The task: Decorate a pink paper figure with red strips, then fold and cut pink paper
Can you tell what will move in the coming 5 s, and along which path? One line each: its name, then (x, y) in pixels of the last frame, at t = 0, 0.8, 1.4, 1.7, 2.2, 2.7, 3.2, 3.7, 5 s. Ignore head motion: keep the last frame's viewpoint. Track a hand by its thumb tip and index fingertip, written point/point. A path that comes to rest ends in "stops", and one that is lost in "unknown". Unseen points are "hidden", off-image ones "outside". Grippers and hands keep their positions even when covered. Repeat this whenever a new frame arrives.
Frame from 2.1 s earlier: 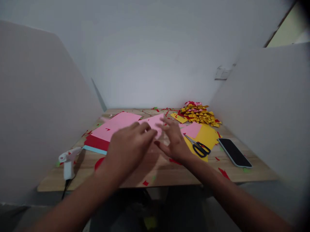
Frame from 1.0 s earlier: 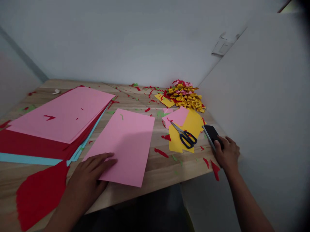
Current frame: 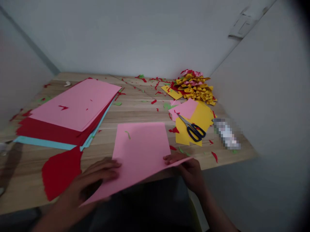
pink paper sheet: (140, 158) (142, 153) (141, 153) (142, 153) (142, 151) (127, 142) (126, 143) (133, 148) (135, 148)
right hand: (174, 162)/(169, 163) (226, 146)/(223, 150) (198, 145)/(197, 158) (187, 148)/(189, 155) (187, 149)/(189, 145) (186, 143)/(189, 141) (182, 142)/(183, 124) (168, 153)/(166, 141) (157, 138)/(161, 144)

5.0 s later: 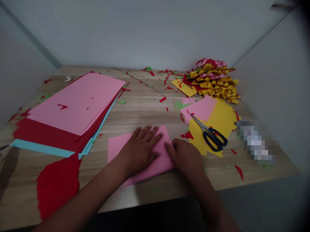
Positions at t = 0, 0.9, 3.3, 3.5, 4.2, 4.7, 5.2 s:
pink paper sheet: (141, 155) (140, 152) (152, 158) (148, 158) (143, 153) (145, 152) (146, 153)
left hand: (158, 152)/(162, 135) (156, 147)/(162, 133) (139, 162)/(142, 141) (139, 160)/(142, 140) (160, 159)/(161, 141) (156, 159)/(161, 140) (123, 183)/(134, 162)
right hand: (167, 143)/(171, 151) (168, 142)/(171, 152) (171, 144)/(179, 154) (169, 143)/(177, 154) (169, 138)/(172, 146) (152, 192)/(159, 165) (165, 190)/(174, 165)

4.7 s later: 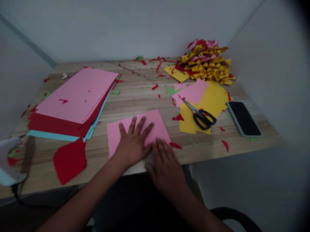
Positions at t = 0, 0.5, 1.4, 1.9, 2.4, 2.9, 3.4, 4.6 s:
pink paper sheet: (139, 134) (140, 135) (131, 147) (60, 158) (111, 169) (127, 167) (130, 168) (136, 148)
left hand: (150, 140)/(153, 123) (122, 159)/(130, 143) (114, 180)/(118, 175) unknown
right hand: (146, 164)/(151, 144) (158, 164)/(166, 143) (139, 173)/(133, 166) (109, 158)/(106, 127) (137, 146)/(139, 143) (151, 149)/(153, 149) (160, 154)/(161, 149) (145, 137)/(145, 125)

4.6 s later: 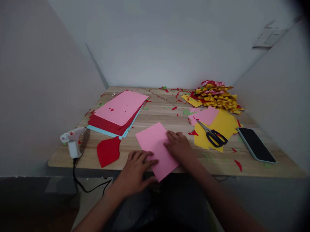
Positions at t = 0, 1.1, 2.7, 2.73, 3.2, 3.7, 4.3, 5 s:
pink paper sheet: (158, 150) (157, 143) (160, 152) (160, 151) (162, 149) (170, 143) (166, 144) (165, 145)
left hand: (156, 175)/(159, 161) (171, 146)/(169, 134) (144, 134)/(141, 129) (144, 134)/(141, 129) (143, 132)/(139, 127) (142, 132)/(138, 127) (171, 165)/(169, 158) (169, 155)/(166, 149)
right hand: (165, 143)/(165, 134) (170, 141)/(173, 135) (163, 171)/(159, 162) (163, 172)/(159, 162) (168, 153)/(169, 149) (185, 138)/(184, 133) (178, 140)/(179, 134) (174, 140)/(176, 135)

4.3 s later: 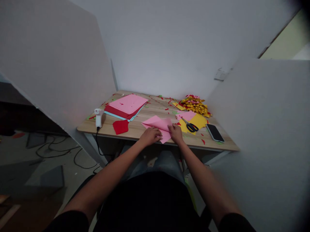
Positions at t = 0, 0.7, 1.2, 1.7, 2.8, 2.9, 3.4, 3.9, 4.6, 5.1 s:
left hand: (162, 139)/(161, 136) (161, 134)/(159, 131) (161, 135)/(160, 132) (155, 126)/(154, 123) (139, 118)/(136, 117) (144, 120)/(141, 119) (154, 133)/(155, 129) (153, 126)/(155, 120) (157, 119)/(156, 115) (156, 120)/(156, 114)
right hand: (167, 125)/(168, 123) (165, 126)/(166, 123) (165, 126)/(166, 124) (165, 126)/(167, 124) (163, 127)/(164, 125) (161, 129)/(162, 128) (163, 132)/(161, 130) (156, 118)/(155, 116) (159, 117)/(159, 117) (159, 118)/(159, 115)

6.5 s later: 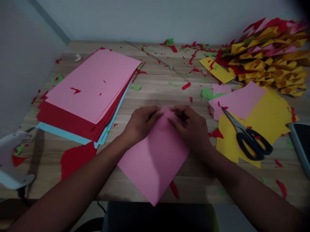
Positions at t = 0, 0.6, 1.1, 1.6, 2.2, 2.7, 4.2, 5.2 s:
pink paper sheet: (155, 156) (155, 157) (156, 160) (156, 160) (156, 160) (156, 159) (163, 140) (159, 144)
left hand: (163, 113)/(157, 121) (164, 113)/(162, 121) (167, 114)/(164, 122) (167, 115)/(163, 122) (166, 115)/(164, 121) (166, 115)/(165, 119) (158, 114)/(155, 117) (153, 114)/(147, 109)
right hand: (171, 118)/(170, 111) (172, 117)/(171, 116) (170, 115)/(171, 117) (168, 116)/(171, 114) (169, 116)/(170, 113) (168, 116)/(169, 116) (161, 160)/(168, 130) (170, 199)/(167, 182)

